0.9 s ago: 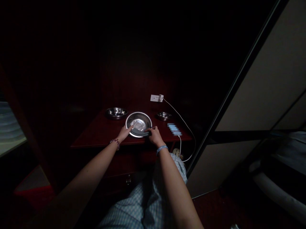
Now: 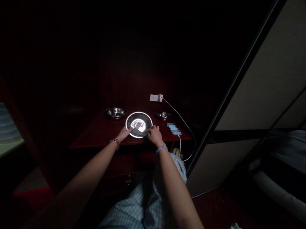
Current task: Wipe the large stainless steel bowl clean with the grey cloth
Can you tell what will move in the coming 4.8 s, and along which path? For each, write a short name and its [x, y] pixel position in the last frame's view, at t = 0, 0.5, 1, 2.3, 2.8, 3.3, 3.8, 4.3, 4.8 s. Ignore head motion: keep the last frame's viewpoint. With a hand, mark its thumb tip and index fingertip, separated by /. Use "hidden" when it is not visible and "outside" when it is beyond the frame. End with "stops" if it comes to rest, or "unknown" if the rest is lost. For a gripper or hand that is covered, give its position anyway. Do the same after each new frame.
grey cloth: [140, 133] [136, 132] [135, 133] [132, 139] [134, 133] [140, 131] [145, 129] stops
left hand: [134, 127]/[133, 123] [133, 124]/[134, 124] [132, 122]/[133, 123] [131, 122]/[134, 124] [130, 119]/[133, 122] [127, 119]/[129, 119] stops
right hand: [148, 132]/[143, 132] [138, 139]/[135, 134] [139, 126]/[134, 128] [130, 140]/[131, 131] [136, 136]/[132, 129] [143, 130]/[138, 127] [146, 130]/[142, 128] [143, 134]/[142, 128] [142, 127]/[140, 127]

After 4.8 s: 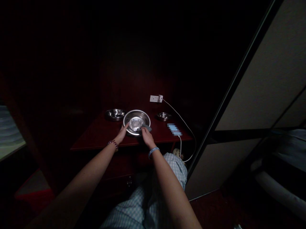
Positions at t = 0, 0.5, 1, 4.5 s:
right hand: [142, 128]/[140, 128] [146, 128]/[148, 123] [148, 126]/[152, 123] [145, 130]/[144, 135]

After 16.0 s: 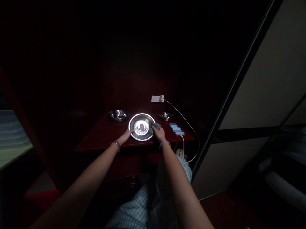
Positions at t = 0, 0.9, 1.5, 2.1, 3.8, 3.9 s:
grey cloth: [154, 128] [155, 125] [156, 122] [146, 130] [137, 129] [138, 128]
left hand: [135, 130]/[137, 127] [135, 128]/[135, 125] [136, 128]/[137, 126] [136, 128]/[137, 126] [134, 123]/[137, 123] [135, 123]/[137, 123]
right hand: [152, 126]/[154, 126] [149, 129]/[160, 119] [152, 128]/[160, 119] [144, 135]/[144, 125] [135, 136]/[133, 131] [136, 135]/[134, 130]

